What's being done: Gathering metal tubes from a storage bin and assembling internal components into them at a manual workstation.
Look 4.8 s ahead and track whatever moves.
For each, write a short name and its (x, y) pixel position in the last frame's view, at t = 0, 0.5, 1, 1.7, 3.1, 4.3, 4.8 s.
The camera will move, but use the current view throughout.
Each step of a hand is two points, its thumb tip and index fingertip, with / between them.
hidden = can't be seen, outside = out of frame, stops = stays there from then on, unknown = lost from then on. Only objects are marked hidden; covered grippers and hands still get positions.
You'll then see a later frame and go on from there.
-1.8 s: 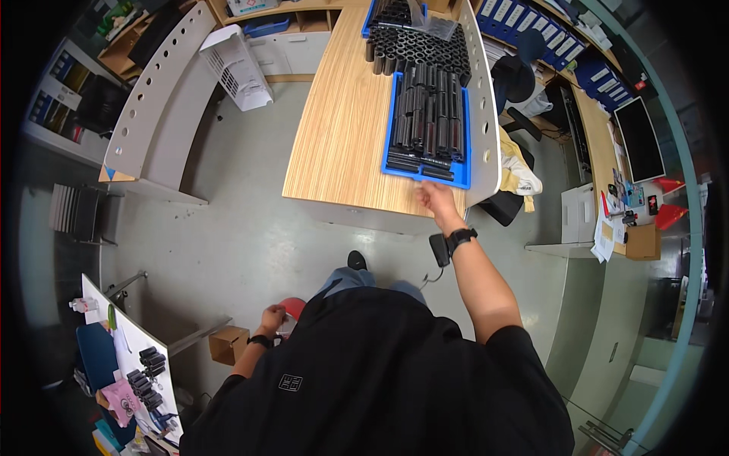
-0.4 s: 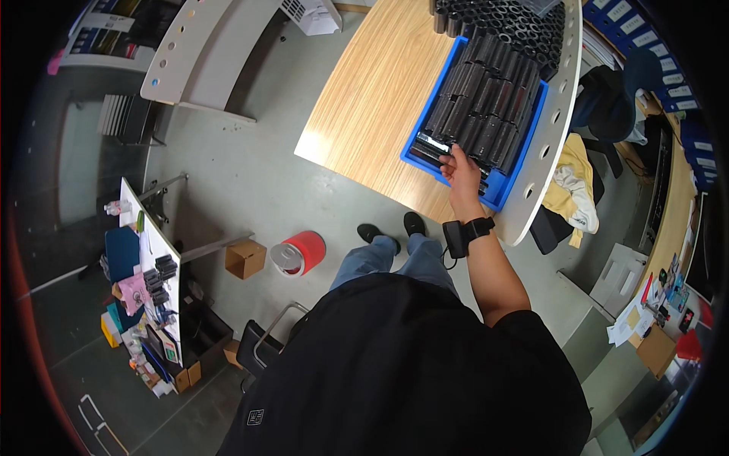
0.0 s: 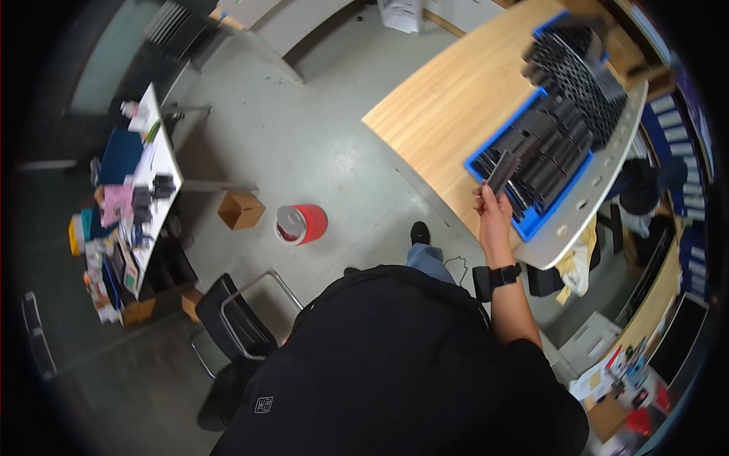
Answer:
pair of black tubes: (501, 172) (266, 212) (215, 236) (162, 211) (182, 241) (167, 273) (173, 278)
left hand: (297, 323)/(297, 324) (304, 356)/(306, 355) (278, 350)/(280, 349) (226, 323)/(229, 325) (225, 309)/(228, 307) (169, 285)/(171, 286) (160, 267)/(159, 265)
right hand: (485, 187)/(482, 185) (294, 221)/(297, 213) (228, 226)/(239, 229) (170, 205)/(174, 201) (180, 244)/(185, 241) (172, 277)/(174, 269) (181, 279)/(180, 271)

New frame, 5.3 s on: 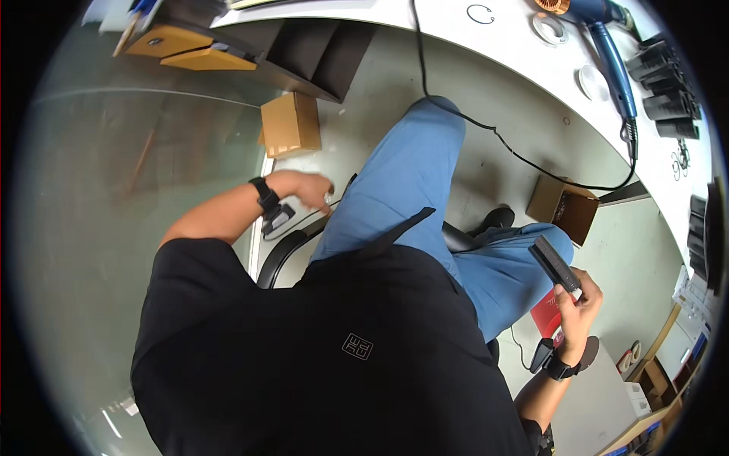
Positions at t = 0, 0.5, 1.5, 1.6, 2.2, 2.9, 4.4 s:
pair of black tubes: (556, 267) (575, 251) (594, 257) (597, 262) (592, 266) (615, 101) (607, 75)
silver metal cylinder: outside outside outside outside outside outside (552, 18)
left hand: (324, 206)/(324, 202) (233, 211)/(242, 216) (349, 134)/(354, 126) (369, 127)/(373, 119) (596, 103)/(609, 83) (534, 25)/outside (552, 54)/(538, 29)
right hand: (556, 286)/(566, 276) (583, 267)/(583, 260) (589, 290)/(601, 277) (591, 294)/(603, 281) (591, 291)/(602, 282) (622, 102)/(640, 121) (587, 61)/(602, 79)

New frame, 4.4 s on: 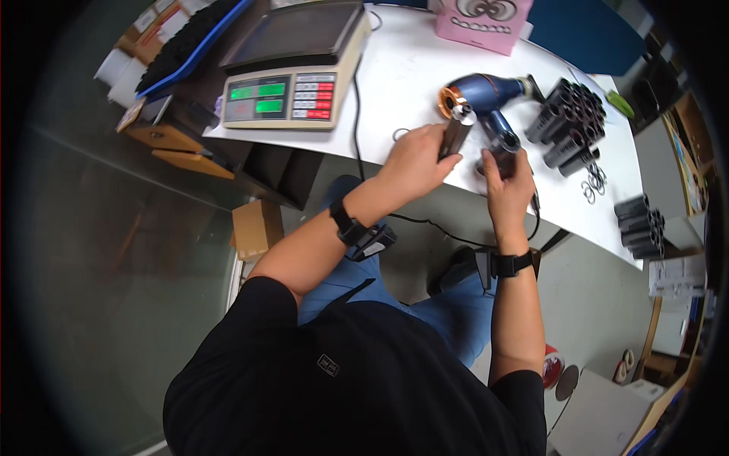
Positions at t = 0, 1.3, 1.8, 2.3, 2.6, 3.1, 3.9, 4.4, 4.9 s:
pair of black tubes: (506, 156) (509, 157) (444, 190) (391, 135) (290, 32) (318, 19) stops
silver metal cylinder: (456, 132) (276, 13) stops
left hand: (459, 158)/(449, 140) (352, 103)/(346, 98) (452, 207)/(445, 171) (417, 165)/(397, 130) (325, 36)/(302, 27) (336, 16)/(312, 16) (421, 227)/(423, 224) (414, 235)/(422, 233) (419, 238)/(414, 235)
right hand: (488, 152)/(502, 161) (497, 157)/(506, 162) (448, 198)/(456, 176) (494, 162)/(501, 165) (487, 161)/(495, 174) stops

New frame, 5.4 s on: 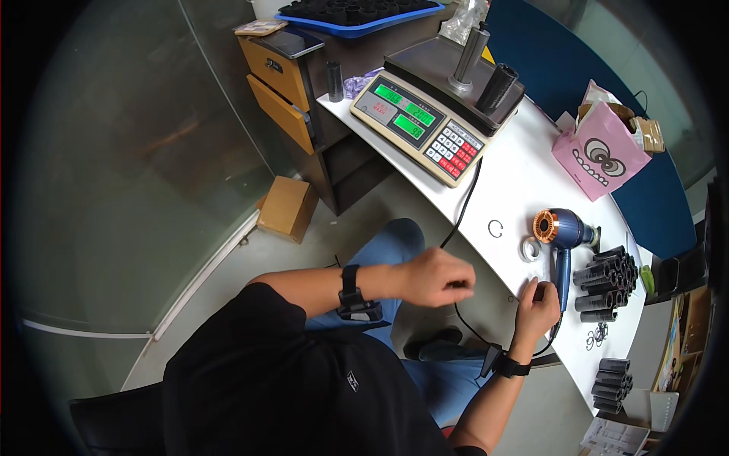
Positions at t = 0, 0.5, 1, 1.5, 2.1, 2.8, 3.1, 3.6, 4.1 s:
pair of black tubes: (496, 89) (496, 88) (513, 94) (521, 242) (523, 251) (469, 294) (454, 302) (456, 310) (455, 313)
left hand: (469, 292)/(466, 287) (500, 97)/(490, 73) (519, 114)/(512, 85) (518, 262)/(525, 230) (513, 267)/(517, 245) (462, 322)/(466, 300) (450, 331)/(454, 311) (452, 338)/(458, 316) (448, 341)/(453, 320)
right hand: (537, 280)/(537, 291) (536, 278)/(536, 290) (534, 279)/(535, 291) (535, 278)/(535, 290) (535, 278)/(536, 290) (544, 291)/(543, 298) (531, 436)/(532, 429) (602, 445)/(610, 437) (639, 436)/(644, 427)

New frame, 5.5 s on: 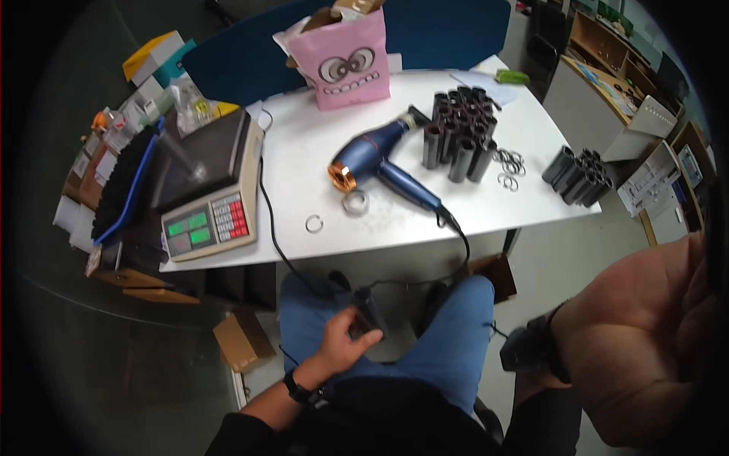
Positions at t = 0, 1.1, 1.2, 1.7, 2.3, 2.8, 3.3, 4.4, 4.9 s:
pair of black tubes: (367, 311) (370, 310) (368, 311) (373, 309) (374, 314) (368, 315) (421, 337) (557, 302) (572, 313)
left hand: (381, 333)/(372, 317) (387, 334)/(375, 322) (381, 336)/(369, 322) (385, 334)/(377, 317) (386, 337)/(377, 318) (378, 339)/(370, 324) (409, 358)/(413, 332) (327, 336)/(331, 332) (340, 336)/(341, 332)

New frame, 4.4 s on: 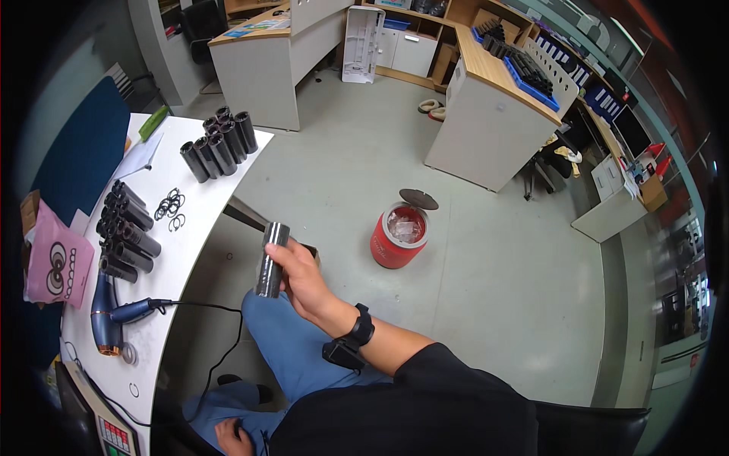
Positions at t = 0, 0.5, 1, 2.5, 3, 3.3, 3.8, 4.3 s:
pair of black tubes: (271, 260) (289, 253) (317, 241) (235, 336) (263, 305) (258, 312) (254, 319) (249, 324)
silver metal ring: (83, 433) (83, 433) (83, 433) (83, 433) (83, 433) (83, 433) (85, 416) (91, 392)
left hand: (240, 432)/(239, 428) (243, 425)/(239, 422) (247, 415)/(245, 411) (150, 372)/(135, 364) (135, 363)/(129, 357) (92, 398)/(85, 400) (78, 413)/(78, 422) (87, 395)/(87, 395)
right hand: (266, 248)/(264, 253) (289, 231)/(269, 246) (336, 208)/(292, 224) (215, 313)/(218, 331) (252, 285)/(251, 298) (245, 292)/(247, 305) (239, 299)/(243, 311) (237, 305)/(239, 318)

